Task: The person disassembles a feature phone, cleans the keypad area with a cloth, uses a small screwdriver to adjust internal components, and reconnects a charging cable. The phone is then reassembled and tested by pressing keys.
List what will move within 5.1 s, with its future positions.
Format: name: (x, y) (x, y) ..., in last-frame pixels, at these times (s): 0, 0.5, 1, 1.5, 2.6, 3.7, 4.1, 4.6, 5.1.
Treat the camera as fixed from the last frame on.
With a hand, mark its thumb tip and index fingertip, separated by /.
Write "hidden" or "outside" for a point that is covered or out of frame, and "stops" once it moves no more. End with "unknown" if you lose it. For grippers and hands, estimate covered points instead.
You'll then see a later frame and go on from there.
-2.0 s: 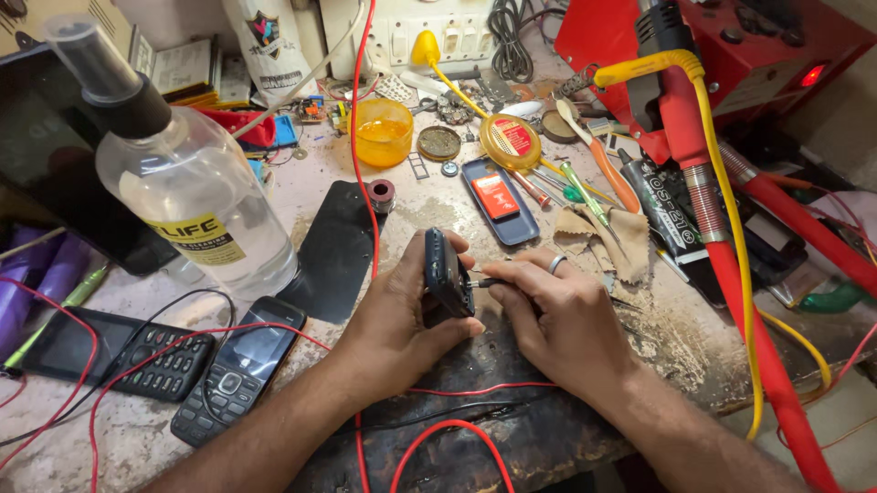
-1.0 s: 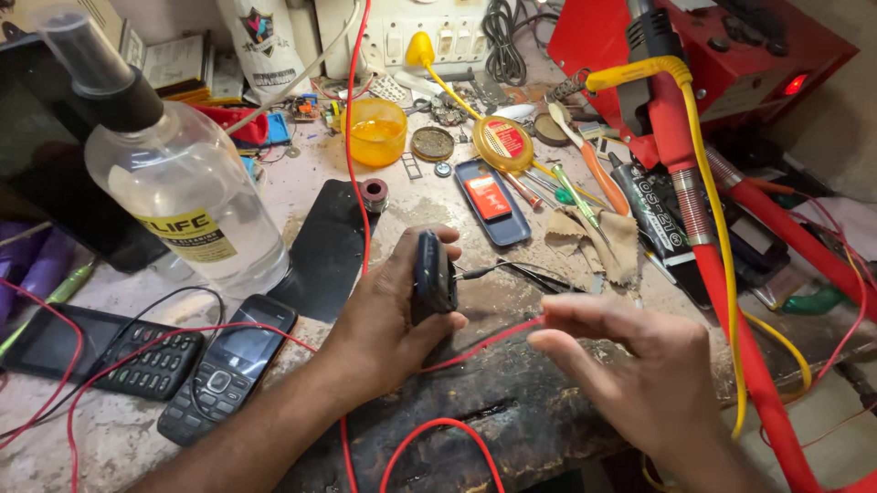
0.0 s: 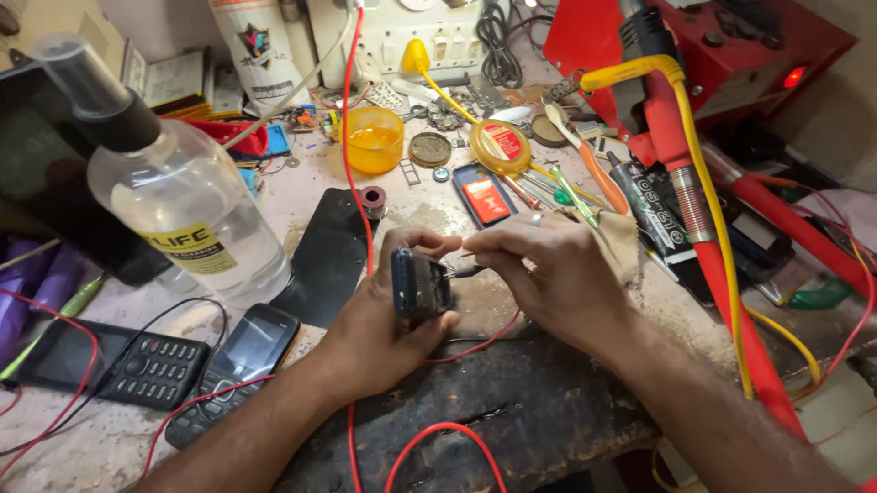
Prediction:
dark feature phone with white keys: (417, 283) (424, 284) (420, 281) (425, 281) (428, 264) (432, 245) (431, 242) (432, 247) (443, 257)
red power lead with clip: (482, 345) (480, 355) (481, 361) (483, 361) (486, 358) (480, 374) (482, 382) (481, 383) (488, 405)
black power lead with clip: (466, 271) (459, 276) (457, 275) (458, 278) (458, 275) (474, 293) (480, 300) (481, 301) hidden
left hand: (454, 316)/(436, 237) (452, 313)/(428, 242) (454, 317)/(427, 253) (456, 318)/(431, 249) (460, 316)/(431, 249) (456, 311)/(451, 245) (457, 306)/(453, 247) (453, 296)/(447, 239) (445, 278)/(414, 190)
right hand: (480, 255)/(473, 242) (466, 265)/(461, 258) (464, 266)/(459, 259) (466, 270)/(457, 264) (469, 275)/(458, 262) (456, 333)/(458, 274) (451, 332)/(463, 281) (455, 322)/(456, 274) (469, 348)/(444, 305)

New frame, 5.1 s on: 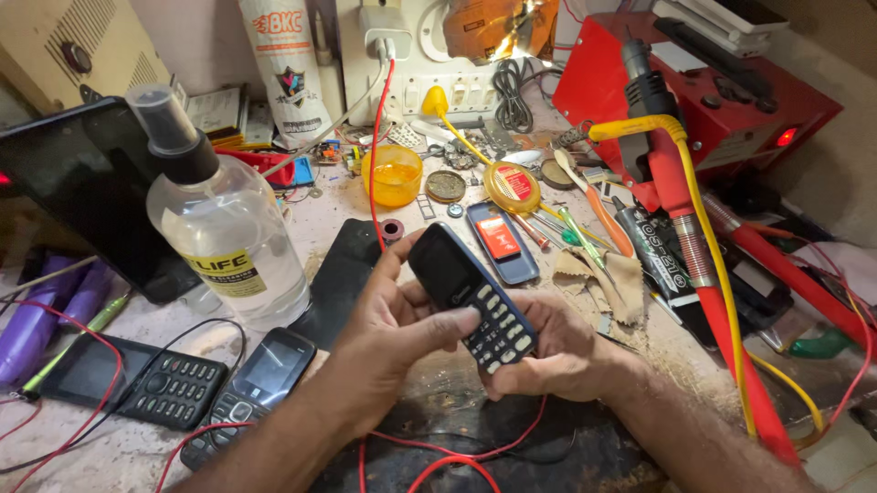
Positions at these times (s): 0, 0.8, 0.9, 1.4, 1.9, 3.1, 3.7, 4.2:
dark feature phone with white keys: (470, 297) (457, 309) (457, 311) stops
left hand: (474, 318)/(443, 232) (472, 331)/(462, 263) (472, 332)/(467, 267) (468, 333)/(458, 268) (467, 332)/(459, 264) stops
right hand: (493, 387)/(467, 343) (491, 395)/(461, 344) (490, 396)/(462, 346) (490, 400)/(460, 349) stops

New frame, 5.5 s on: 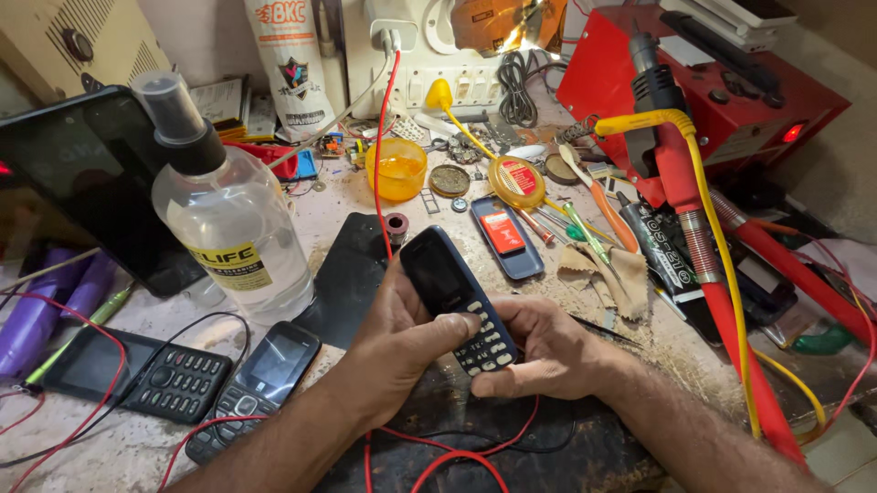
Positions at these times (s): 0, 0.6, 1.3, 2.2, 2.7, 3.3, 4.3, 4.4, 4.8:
dark feature phone with white keys: (458, 301) (462, 300) (463, 301) (462, 301) (462, 298) (433, 262) (442, 273) (441, 272) (434, 271)
red power lead with clip: (507, 442) (507, 445) (507, 443) (506, 444) (507, 444) (493, 393) (504, 388) stops
left hand: (469, 323)/(457, 247) (473, 319)/(472, 247) (477, 322)/(475, 253) (475, 323)/(475, 251) (475, 317)/(472, 252) (457, 302)/(453, 242) (463, 316)/(448, 230) (464, 314)/(444, 224) (452, 299)/(452, 254)
right hand: (485, 393)/(452, 337) (485, 390)/(457, 334) (485, 392)/(459, 335) (485, 391)/(458, 335) (485, 385)/(458, 331) (482, 325)/(479, 285) (491, 299)/(496, 279) (490, 301)/(495, 285) (499, 284)/(501, 274)

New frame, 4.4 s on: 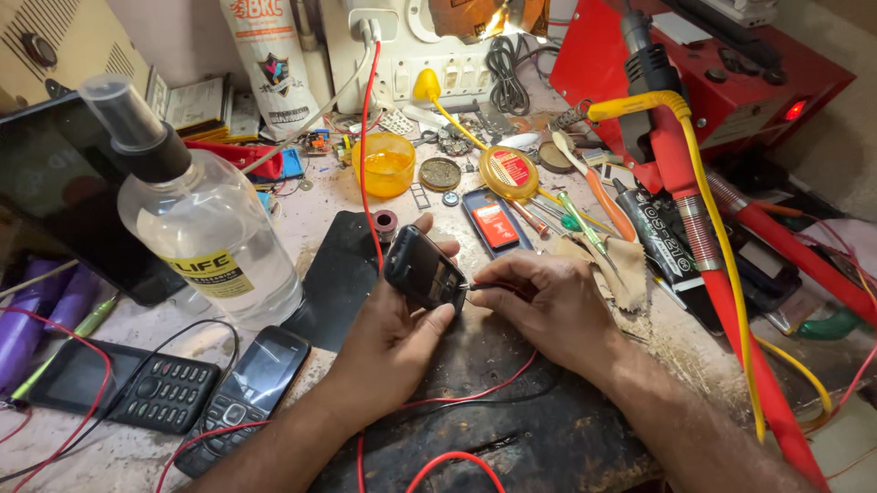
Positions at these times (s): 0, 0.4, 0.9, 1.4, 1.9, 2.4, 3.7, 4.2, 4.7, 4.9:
dark feature phone with white keys: (425, 270) (419, 268) (422, 266) (435, 274) (456, 277) (456, 279) (426, 280) (432, 274) (421, 260) (421, 264)
dark blue phone back cover: (496, 226) (496, 226) (496, 226) (496, 226) (496, 226) (496, 226) (491, 233) (521, 212) (445, 239) (435, 258)
red power lead with clip: (496, 388) (499, 386) (516, 400) stops
black power lead with clip: (485, 286) (486, 299) (488, 315) (488, 315) (488, 315) (488, 315) (488, 315) (488, 315) (488, 315) hidden
left hand: (450, 312)/(427, 220) (438, 297)/(438, 250) (407, 262)/(423, 243) (417, 265)/(442, 261) (442, 279)/(466, 265) (430, 271)/(462, 271) (432, 283)/(432, 253) (426, 291)/(418, 249) (436, 273)/(416, 234) (431, 273)/(413, 235)
right hand: (479, 297)/(484, 280) (487, 279)/(490, 268) (479, 297)/(465, 272) (455, 330)/(467, 268) (459, 305)/(449, 260) (473, 294)/(447, 256) (495, 269)/(509, 267) (560, 212)/(550, 226) (509, 248)/(499, 256) (494, 271)/(483, 262)

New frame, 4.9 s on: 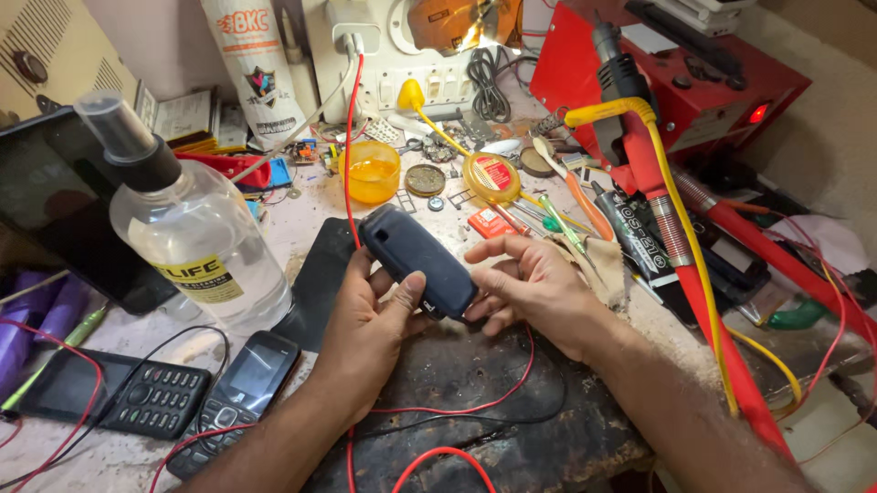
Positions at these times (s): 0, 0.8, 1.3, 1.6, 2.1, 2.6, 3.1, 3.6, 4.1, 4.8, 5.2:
dark feature phone with white keys: (408, 267) (406, 268) (413, 265) (411, 263) (416, 262) (410, 265) (414, 263) (412, 263) (413, 260) (461, 277) (444, 255)
dark blue phone back cover: (421, 260) (427, 258) (468, 216) (439, 243) (435, 245) (425, 257) (420, 259) (419, 260) (421, 255) (463, 273) (447, 253)
left hand: (418, 276)/(401, 239) (429, 284)/(400, 230) (420, 276)/(407, 241) (418, 276)/(392, 222) (432, 290)/(379, 219) (438, 289)/(418, 233) (438, 288)/(422, 237) (438, 290)/(416, 229) (429, 284)/(433, 244) (451, 310)/(452, 268) (420, 276)/(421, 246)
right hand: (479, 273)/(469, 265) (458, 316)/(451, 270) (480, 272)/(479, 231) (466, 297)/(465, 241) (460, 302)/(453, 249) (456, 314)/(441, 256) (456, 317)/(436, 255) (453, 319)/(432, 251) (443, 331)/(438, 248) (508, 243)/(499, 220) (503, 256)/(488, 225)

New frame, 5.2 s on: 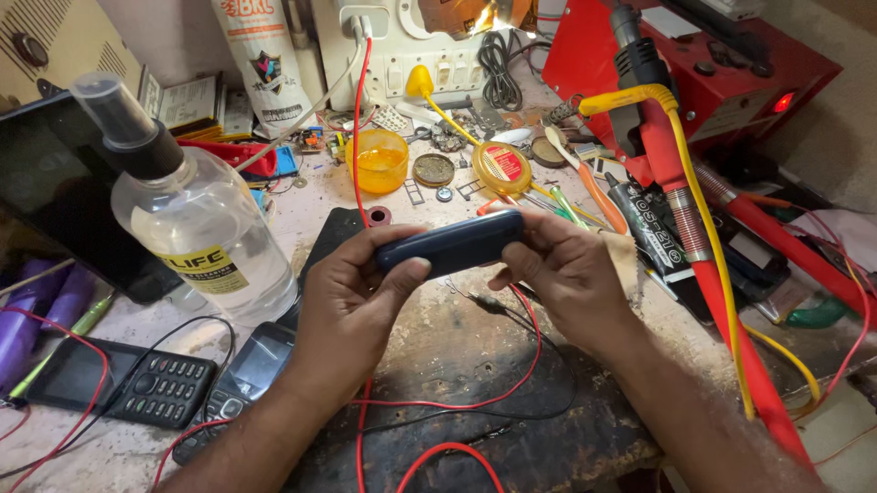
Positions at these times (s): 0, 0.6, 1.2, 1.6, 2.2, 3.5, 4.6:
dark feature phone with white keys: (449, 246) (453, 248) (462, 267) (440, 267) (436, 271) (416, 250) (428, 262)
dark blue phone back cover: (452, 244) (455, 245) (463, 263) (442, 263) (437, 266) (417, 246) (429, 258)
round yellow lid with red label: (500, 167) (500, 167) (500, 167) (500, 167) (471, 130) (374, 154) (374, 154)
black tweezers: hidden hidden hidden hidden (562, 313) (562, 313) (578, 272)
left hand: (425, 268)/(426, 236) (434, 283)/(426, 243) (454, 315)/(438, 271) (437, 307)/(414, 239) (442, 309)/(404, 250) (422, 288)/(374, 233) (428, 287)/(415, 258)
right hand: (510, 247)/(495, 216) (508, 247)/(494, 224) (487, 289)/(485, 213) (493, 240)/(495, 193) (446, 156)/(468, 123) (480, 159)/(478, 146) (556, 293)/(556, 265)

